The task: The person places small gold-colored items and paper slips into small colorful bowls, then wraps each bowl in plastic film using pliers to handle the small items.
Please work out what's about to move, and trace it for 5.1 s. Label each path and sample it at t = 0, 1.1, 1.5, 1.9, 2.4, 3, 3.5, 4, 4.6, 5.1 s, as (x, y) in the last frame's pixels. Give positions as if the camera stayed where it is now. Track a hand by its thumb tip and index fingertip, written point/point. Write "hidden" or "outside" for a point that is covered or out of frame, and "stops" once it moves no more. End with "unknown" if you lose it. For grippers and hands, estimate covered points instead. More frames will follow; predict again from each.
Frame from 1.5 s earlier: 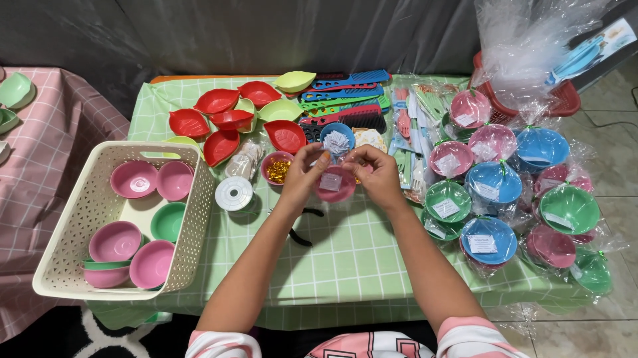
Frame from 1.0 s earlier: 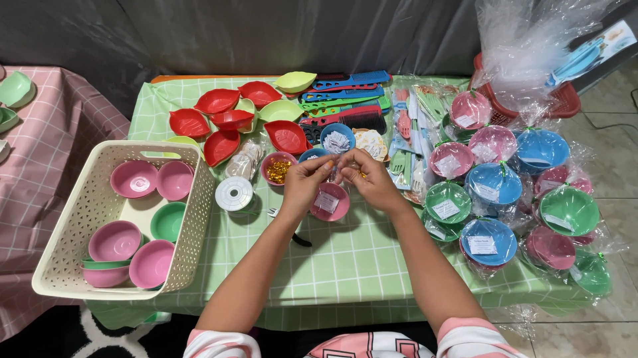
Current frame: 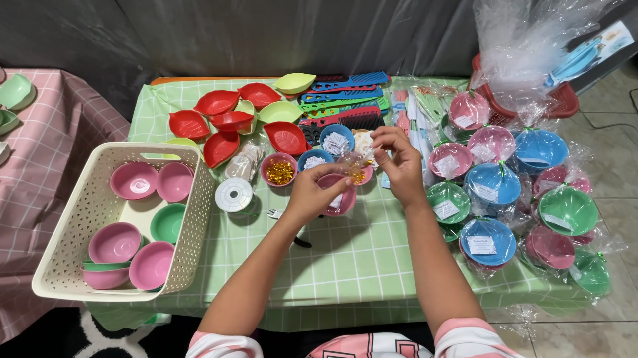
pink bowl in clear plastic wrap: (337, 196) (334, 201) (333, 204) (378, 210) (385, 208) stops
black-handled pliers: (295, 235) (295, 235) (295, 235) (295, 235) (295, 235) (295, 235) (295, 235) (295, 235) (297, 219) (285, 216)
left hand: (353, 182)/(350, 169) (331, 162)/(313, 166) (322, 155)/(321, 160) (310, 147)/(303, 135) (227, 239)/(250, 195) (245, 219)/(256, 206) (268, 212)/(263, 210) (258, 211)/(262, 210) (260, 205)/(259, 206) (258, 206)/(258, 205)
right hand: (375, 147)/(371, 146) (339, 194)/(331, 171) (336, 196)/(331, 176) (377, 203)/(372, 179) (315, 212)/(309, 206) (272, 203)/(268, 203) (282, 195)/(279, 193) (288, 197)/(287, 183) (301, 225)/(299, 208) (291, 220)/(279, 199)

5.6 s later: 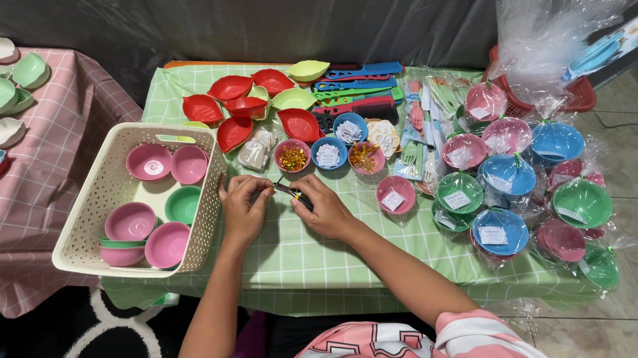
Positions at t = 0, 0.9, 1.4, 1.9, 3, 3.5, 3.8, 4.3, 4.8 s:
pink bowl in clear plastic wrap: (396, 196) (396, 196) (396, 196) (396, 196) (396, 196) (396, 196) (396, 196) (396, 196) (352, 182)
black-handled pliers: (298, 195) (294, 195) (291, 195) (291, 196) (277, 203) (277, 206) (284, 198) stops
green twist tie: (278, 180) (279, 182) (278, 183) (279, 184) (267, 180) (275, 181) (315, 190) (402, 237) hidden
left hand: (271, 190)/(270, 188) (272, 189)/(272, 189) (270, 190)/(269, 191) (272, 192)/(271, 192) (259, 185)/(260, 183) (270, 190)/(272, 180) (309, 199)/(298, 180) (375, 203)/(375, 187) (351, 175)/(346, 162)
right hand: (294, 202)/(287, 186) (286, 197)/(289, 195) (283, 195)/(288, 204) (284, 195)/(289, 205) (277, 216)/(280, 198) (273, 207)/(276, 187) (317, 194)/(318, 174) (410, 230)/(408, 224) (391, 208)/(390, 203)

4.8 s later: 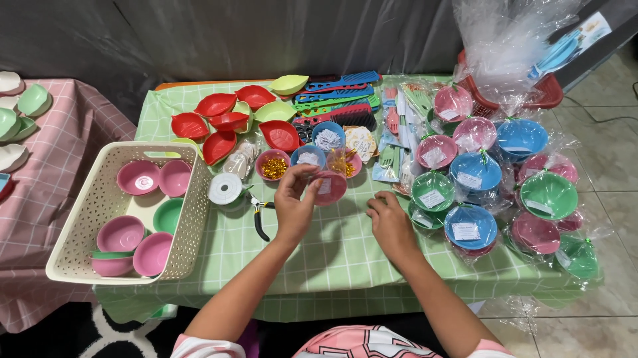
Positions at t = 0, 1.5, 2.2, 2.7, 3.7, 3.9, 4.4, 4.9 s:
pink bowl in clear plastic wrap: (327, 187) (316, 177) (318, 175) (319, 181) (320, 179) (321, 176) (317, 185) (321, 186)
left hand: (322, 180)/(316, 168) (317, 151)/(298, 132) (321, 158)/(307, 147) (322, 159)/(321, 156) (323, 159)/(309, 139) (322, 154)/(320, 150) (318, 153)/(317, 160) (315, 154)/(317, 148)
right hand: (369, 211)/(368, 206) (324, 154)/(313, 157) (334, 148)/(320, 153) (327, 161)/(322, 163) (329, 156)/(321, 161) (331, 155)/(323, 162) (315, 162)/(321, 172) (322, 157)/(326, 167)

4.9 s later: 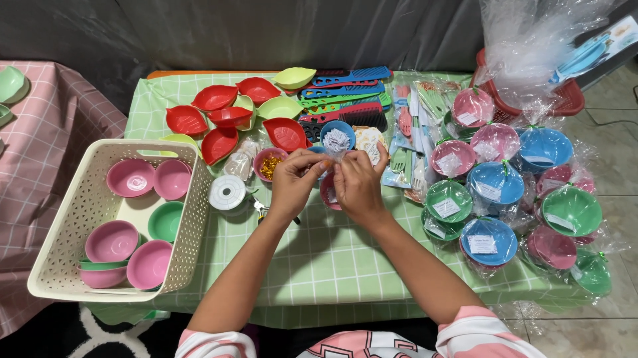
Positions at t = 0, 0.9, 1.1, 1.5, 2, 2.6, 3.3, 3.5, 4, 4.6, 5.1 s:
left hand: (329, 161)/(330, 154) (340, 174)/(336, 160) (334, 165)/(332, 159) (336, 169)/(324, 148) (338, 170)/(338, 162) (330, 167)/(332, 168) (335, 171)/(336, 169) (335, 180)/(334, 178) (341, 184)/(343, 175) (338, 175)/(338, 171) (339, 175)/(339, 175)
right hand: (335, 163)/(339, 174) (327, 177)/(328, 180) (324, 178)/(327, 179) (338, 160)/(334, 169) (337, 160)/(321, 160) (337, 170)/(339, 162) (332, 177)/(335, 152) (330, 191)/(329, 176) (336, 186)/(340, 179) (362, 166)/(363, 158) (344, 159)/(347, 167)

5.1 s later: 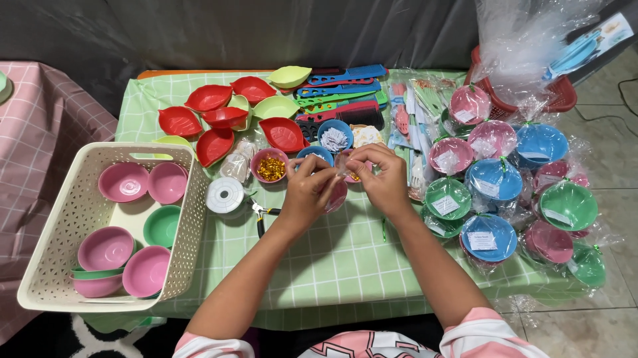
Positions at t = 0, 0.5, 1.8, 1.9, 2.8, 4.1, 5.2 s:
pink bowl in clear plastic wrap: (332, 195) (332, 202) (335, 207) (335, 209) (328, 205) (325, 184) (330, 187)
green twist tie: (384, 229) (384, 230) (345, 183) (346, 184) (336, 180) hidden hidden
left hand: (339, 175)/(339, 175) (336, 178)/(339, 176) (341, 180)/(342, 172) (343, 182)/(341, 170) (333, 173)/(333, 170) (345, 184)/(350, 190) (343, 184)/(337, 180)
right hand: (344, 159)/(347, 167) (384, 226)/(384, 213) (353, 184)/(357, 168) (349, 188)/(355, 171) (338, 190)/(344, 183) (342, 177)/(347, 165) (344, 182)/(345, 167)

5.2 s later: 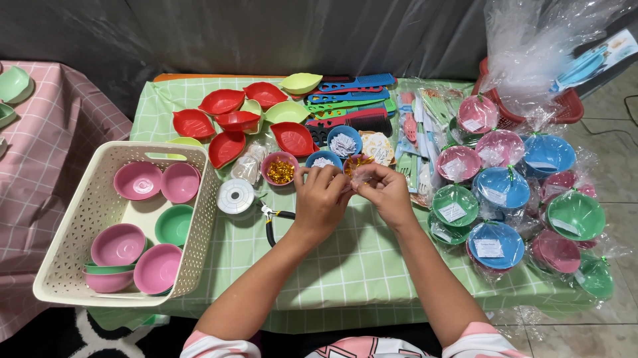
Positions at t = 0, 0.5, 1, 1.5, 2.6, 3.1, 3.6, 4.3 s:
pink bowl in clear plastic wrap: (339, 191) (345, 207) (341, 205) (346, 207) (473, 249) (565, 142) (547, 141) (547, 141)
left hand: (353, 187)/(347, 183) (355, 185)/(355, 183) (342, 176)/(343, 176) (350, 181)/(347, 186) (373, 210)/(369, 212) (369, 223)/(367, 221) stops
right hand: (353, 186)/(355, 172) (355, 175)/(357, 170) (348, 185)/(349, 184) (356, 181)/(357, 185) (463, 267)/(482, 253) (544, 171)/(565, 138) (559, 81)/(564, 76) (557, 74)/(550, 66)

